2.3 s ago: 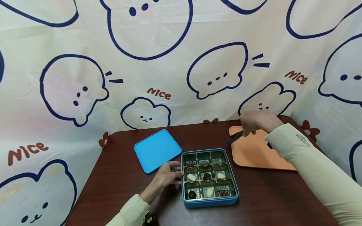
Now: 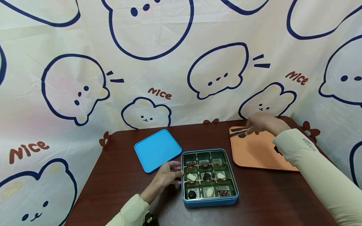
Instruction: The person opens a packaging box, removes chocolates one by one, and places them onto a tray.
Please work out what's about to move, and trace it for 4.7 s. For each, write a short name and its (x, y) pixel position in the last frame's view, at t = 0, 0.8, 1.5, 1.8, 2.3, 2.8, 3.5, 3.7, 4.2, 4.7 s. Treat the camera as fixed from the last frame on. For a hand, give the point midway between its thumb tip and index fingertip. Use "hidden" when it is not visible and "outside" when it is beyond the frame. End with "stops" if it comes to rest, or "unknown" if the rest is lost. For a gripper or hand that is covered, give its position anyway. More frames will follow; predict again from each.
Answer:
metal tongs: (239, 131) (217, 143) (211, 154) (210, 156) (210, 157) (209, 158) (209, 158) (208, 157) (210, 151) (221, 140)
rectangular brown chocolate: (204, 164) (204, 164) (204, 164) (204, 164) (204, 164) (204, 164) (204, 163) (203, 162) (204, 156) (214, 145)
right hand: (243, 134) (220, 145) (219, 154) (216, 154) (212, 154) (211, 155) (213, 156) (213, 155) (216, 150) (227, 142)

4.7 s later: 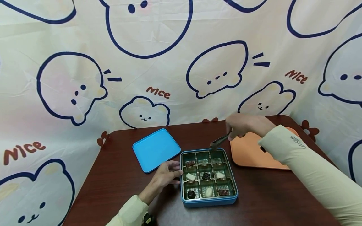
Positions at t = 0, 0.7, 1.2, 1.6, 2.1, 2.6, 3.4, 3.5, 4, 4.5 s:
metal tongs: (220, 140) (242, 137) (247, 138) (249, 138) (249, 136) (232, 131) (201, 144) (200, 146) (195, 154) (194, 156)
rectangular brown chocolate: (213, 145) (237, 141) (242, 142) stops
right hand: (226, 141) (248, 137) (253, 137) (253, 137) (254, 136) (237, 131) (207, 144) (205, 146) (200, 152) (198, 153)

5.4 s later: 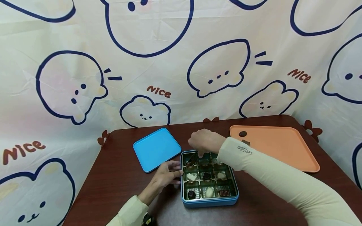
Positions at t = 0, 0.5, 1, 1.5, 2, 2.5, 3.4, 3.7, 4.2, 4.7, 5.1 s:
metal tongs: (193, 158) (194, 157) (195, 151) (204, 140) (223, 135) (241, 138) (253, 148) (253, 149) (250, 145) (236, 149) (232, 157)
striped rectangular brown chocolate: (189, 163) (190, 162) (189, 157) (198, 146) (217, 139) (236, 143) (248, 154) stops
right hand: (197, 155) (198, 155) (200, 150) (211, 140) (228, 135) (246, 138) (258, 145) (259, 146) (254, 144) (242, 151) (239, 158)

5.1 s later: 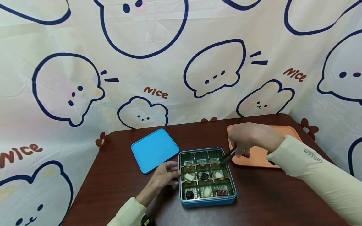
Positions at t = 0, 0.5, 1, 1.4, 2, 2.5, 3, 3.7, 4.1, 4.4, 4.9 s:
metal tongs: (228, 156) (226, 166) (224, 169) (224, 168) (224, 167) (223, 168) (222, 167) (224, 160) (228, 150) (238, 139) (253, 130)
white chocolate: (219, 175) (219, 175) (219, 175) (216, 175) (216, 174) (216, 173) (216, 173) (216, 166) (218, 155) (229, 143) (244, 133)
right hand: (235, 157) (231, 164) (228, 166) (229, 166) (229, 165) (228, 164) (228, 165) (231, 160) (236, 151) (245, 141) (260, 131)

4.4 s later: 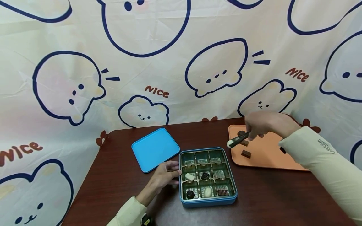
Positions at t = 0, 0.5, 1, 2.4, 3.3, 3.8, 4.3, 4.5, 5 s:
metal tongs: (240, 139) (254, 130) (261, 130) (266, 126) (228, 133) (215, 154) (212, 164) (212, 166) (211, 167)
white chocolate: (230, 144) (246, 133) (253, 132) (258, 133) stops
right hand: (247, 141) (262, 131) (268, 130) (273, 128) (235, 137) (220, 154) (217, 162) stops

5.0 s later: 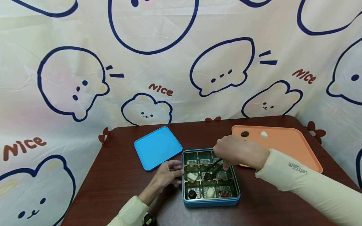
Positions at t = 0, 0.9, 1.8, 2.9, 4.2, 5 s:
metal tongs: (214, 168) (213, 172) (213, 167) (243, 135) (276, 140) hidden
square dark chocolate: (208, 176) (208, 177) (206, 173) (234, 140) (269, 144) (269, 145)
right hand: (221, 166) (219, 165) (220, 164) (249, 137) (282, 138) unknown

